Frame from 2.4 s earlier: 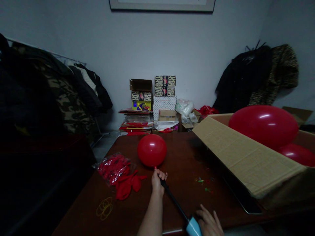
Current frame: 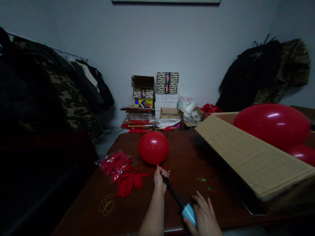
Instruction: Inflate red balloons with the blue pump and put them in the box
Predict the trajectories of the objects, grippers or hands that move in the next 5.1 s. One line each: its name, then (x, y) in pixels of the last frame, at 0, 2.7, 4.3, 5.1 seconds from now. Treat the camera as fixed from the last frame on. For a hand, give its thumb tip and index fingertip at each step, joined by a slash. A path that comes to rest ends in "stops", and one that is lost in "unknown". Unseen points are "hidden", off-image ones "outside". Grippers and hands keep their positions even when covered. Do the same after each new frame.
round red balloon: (154, 147) (145, 150) (154, 148) (154, 147)
blue hand pump: (191, 219) hidden hidden (181, 207)

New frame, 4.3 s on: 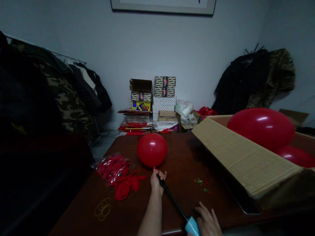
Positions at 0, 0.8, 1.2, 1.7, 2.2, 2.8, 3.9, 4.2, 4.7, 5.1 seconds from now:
blue hand pump: hidden (178, 208) (176, 204) (193, 228) (187, 222) (175, 206) (192, 229) (188, 225) (177, 209) (173, 205)

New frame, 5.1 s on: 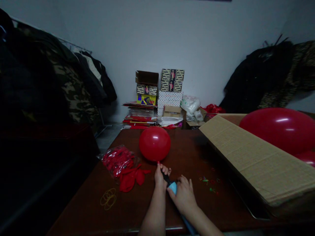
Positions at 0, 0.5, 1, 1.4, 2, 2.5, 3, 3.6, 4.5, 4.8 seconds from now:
round red balloon: (155, 144) (153, 146) (159, 144) (159, 145) (163, 150) (154, 149) (158, 148) (158, 149) (158, 148) (162, 146)
blue hand pump: (179, 201) (201, 227) (204, 228) (200, 219) (194, 226) outside (194, 226) (186, 215) (190, 214) (201, 227)
left hand: (160, 163)/(162, 168) (161, 163)/(162, 169) (160, 159)/(161, 164) (164, 158)/(165, 164) (162, 169)/(163, 175) (163, 168)/(164, 174) (163, 168)/(164, 174) (163, 170)/(164, 175) (164, 168)/(166, 171) (163, 165)/(165, 169)
right hand: (171, 187)/(175, 184) (197, 229)/(200, 219) (200, 222)/(200, 207) (186, 201)/(190, 189) (190, 220)/(192, 211) outside/(205, 226) (191, 217)/(191, 209) (180, 200)/(184, 195) (185, 202)/(187, 198) (199, 226)/(200, 213)

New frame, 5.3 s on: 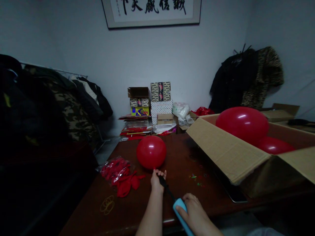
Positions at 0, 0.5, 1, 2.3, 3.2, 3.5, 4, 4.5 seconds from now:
round red balloon: (152, 153) (150, 154) (145, 153) (152, 153) (147, 153) (147, 153) (151, 151) (147, 150)
blue hand pump: (181, 212) (173, 206) (184, 218) (174, 209) (183, 214) (177, 208) (173, 202) (182, 201)
left hand: (156, 169)/(157, 172) (155, 172)/(157, 176) (150, 168)/(151, 172) (155, 169)/(156, 174) (153, 168)/(154, 172) (155, 169)/(156, 173) (154, 167)/(155, 172) (149, 163)/(150, 168)
right hand: (179, 205)/(181, 202) (168, 193)/(172, 190) (180, 219)/(183, 208) (171, 202)/(175, 196) (180, 212)/(182, 204) (173, 200)/(176, 195) (166, 196)/(171, 186) (178, 206)/(178, 189)

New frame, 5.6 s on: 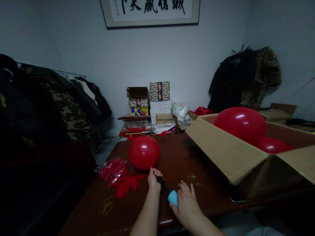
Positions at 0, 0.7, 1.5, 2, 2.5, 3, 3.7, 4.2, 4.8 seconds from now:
round red balloon: (144, 153) (150, 152) (149, 151) (150, 152) (148, 153) (151, 152) (153, 153) (149, 151) (150, 151)
blue hand pump: (178, 206) (180, 211) (183, 211) (174, 204) (182, 213) (186, 218) (176, 205) (191, 222) (185, 210)
left hand: (153, 166)/(154, 171) (154, 168)/(156, 173) (155, 164)/(156, 169) (156, 167)/(158, 172) (156, 170)/(157, 174) (155, 169)/(157, 174) (157, 170)/(159, 175) (154, 166)/(156, 171) (155, 164)/(157, 169)
right hand: (173, 203)/(176, 192) (177, 211)/(180, 199) (179, 209)/(182, 200) (168, 194)/(172, 189) (179, 212)/(182, 202) (183, 219)/(186, 209) (170, 196)/(174, 191) (188, 225)/(191, 214) (181, 208)/(183, 199)

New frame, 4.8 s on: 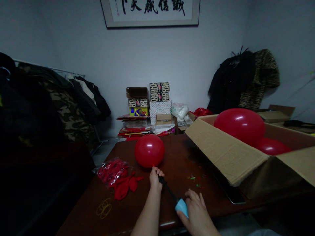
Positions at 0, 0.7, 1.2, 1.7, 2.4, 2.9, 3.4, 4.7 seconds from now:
round red balloon: (150, 151) (155, 151) (146, 154) (146, 152) (146, 155) (150, 148) (156, 147) (152, 163)
blue hand pump: (185, 212) (176, 202) (175, 200) (182, 205) (179, 201) stops
left hand: (154, 165)/(156, 170) (155, 167)/(158, 172) (156, 168)/(157, 171) (147, 167)/(148, 170) (147, 168)/(150, 172) (152, 170)/(152, 177) (149, 173)/(152, 170) (166, 172)/(168, 172)
right hand: (181, 210)/(183, 201) (170, 194)/(173, 187) (163, 185)/(165, 178) (171, 181)/(172, 179) (166, 176)/(167, 170) (152, 169)/(146, 166) (154, 168)/(149, 167) (195, 168)/(196, 164)

